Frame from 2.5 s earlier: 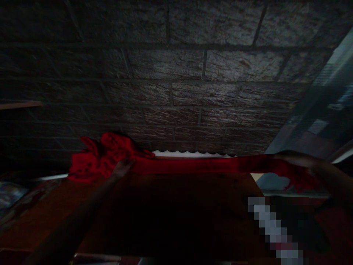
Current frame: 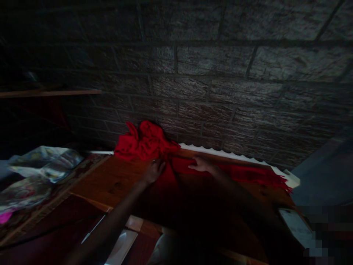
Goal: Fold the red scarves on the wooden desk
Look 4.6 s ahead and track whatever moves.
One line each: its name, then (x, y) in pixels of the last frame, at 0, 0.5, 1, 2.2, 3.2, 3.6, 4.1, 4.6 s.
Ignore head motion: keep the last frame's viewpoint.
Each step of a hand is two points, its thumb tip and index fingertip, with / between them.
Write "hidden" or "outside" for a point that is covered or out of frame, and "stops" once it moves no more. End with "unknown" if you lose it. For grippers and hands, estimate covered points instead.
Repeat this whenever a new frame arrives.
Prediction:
red fringed scarf: (188, 166) (187, 161) (191, 162) (188, 165) (185, 162) (195, 164) (196, 162) (197, 161)
left hand: (166, 165)/(165, 160) (171, 154)/(170, 155) (173, 159)/(167, 153) (177, 198)/(183, 188) (187, 205)/(197, 198) (192, 198)/(197, 182) (177, 152)/(176, 154) (176, 149)/(174, 150)
right hand: (188, 168)/(191, 162) (192, 158)/(194, 156) (199, 160)/(202, 159) (192, 165)/(189, 159) unknown

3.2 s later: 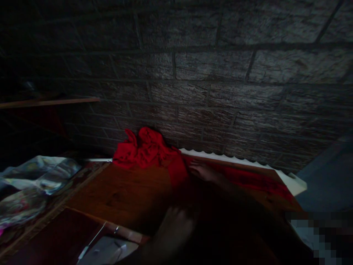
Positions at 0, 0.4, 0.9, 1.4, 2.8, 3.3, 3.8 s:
red fringed scarf: (186, 169) (197, 169) (197, 167) (199, 166) (192, 172) stops
left hand: (191, 216)/(200, 208) (195, 208)/(200, 190) (178, 157)/(177, 160) (177, 154)/(175, 155) (179, 155)/(176, 157) stops

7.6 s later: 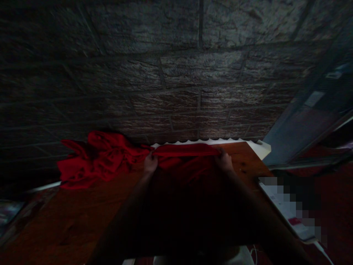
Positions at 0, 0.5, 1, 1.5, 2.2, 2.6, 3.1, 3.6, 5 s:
left hand: (156, 154)/(158, 149) (160, 155)/(161, 153) (155, 156)/(155, 150) (155, 155)/(154, 151) (153, 156)/(154, 149) (171, 177)/(181, 163) (161, 167)/(168, 157) (170, 203)/(187, 181) (190, 179)/(199, 174)
right hand: (215, 154)/(215, 150) (215, 152)/(215, 148) (218, 153)/(217, 148) (209, 157)/(212, 145) (185, 173)/(181, 165) (208, 181)/(198, 173) (203, 194)/(195, 185) (196, 176)/(190, 173) (198, 182)/(196, 177)

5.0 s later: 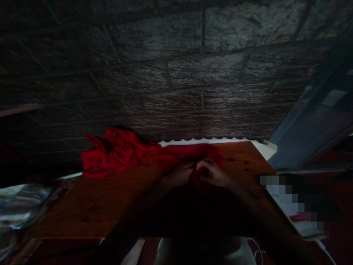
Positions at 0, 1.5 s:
left hand: (193, 173)/(202, 169) (186, 180)/(192, 165)
right hand: (200, 175)/(198, 171) (215, 158)/(224, 150)

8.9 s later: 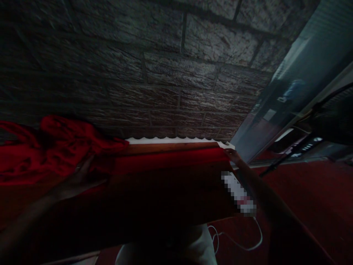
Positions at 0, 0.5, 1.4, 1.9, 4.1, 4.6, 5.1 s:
red fringed scarf: (165, 160) (164, 162) (143, 154) (148, 154) (157, 158) (156, 157) (153, 157)
left hand: (105, 175)/(95, 153) (105, 176)/(88, 159) (92, 151)/(96, 151) unknown

